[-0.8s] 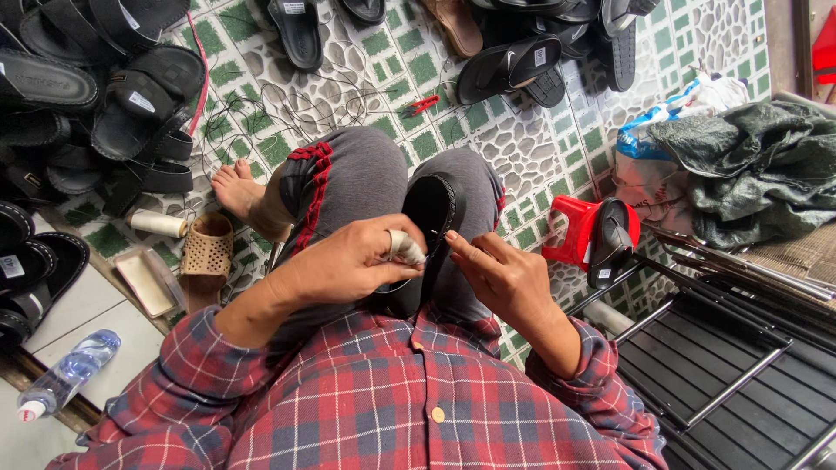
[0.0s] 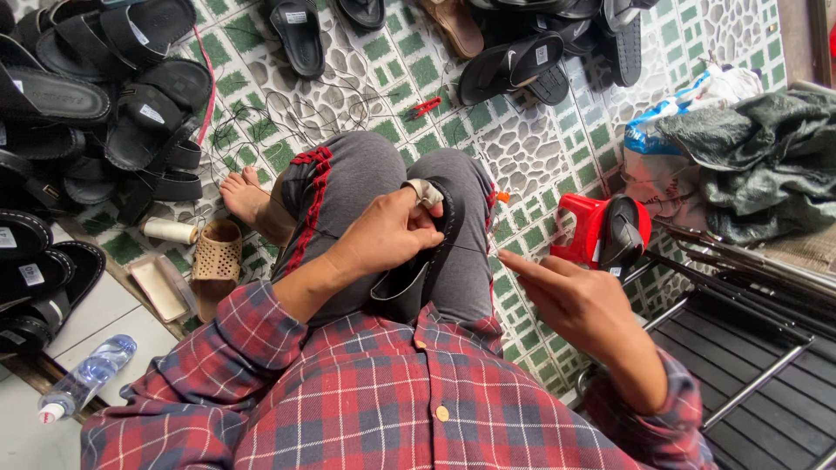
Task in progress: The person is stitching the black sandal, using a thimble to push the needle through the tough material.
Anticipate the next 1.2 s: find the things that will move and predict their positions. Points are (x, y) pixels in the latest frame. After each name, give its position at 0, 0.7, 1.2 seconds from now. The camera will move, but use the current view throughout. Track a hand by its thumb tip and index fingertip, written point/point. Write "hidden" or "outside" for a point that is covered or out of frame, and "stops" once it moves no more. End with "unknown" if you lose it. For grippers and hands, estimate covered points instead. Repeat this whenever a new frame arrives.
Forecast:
black sandal with stitched sole: (423, 253) (427, 240) (428, 237)
stitching awl: (509, 261) (474, 285) (469, 284)
left hand: (439, 239)/(440, 215) (446, 259)/(426, 259) (443, 253)/(427, 255)
right hand: (520, 282)/(493, 260) (444, 277)/(447, 274) (444, 284)/(446, 272)

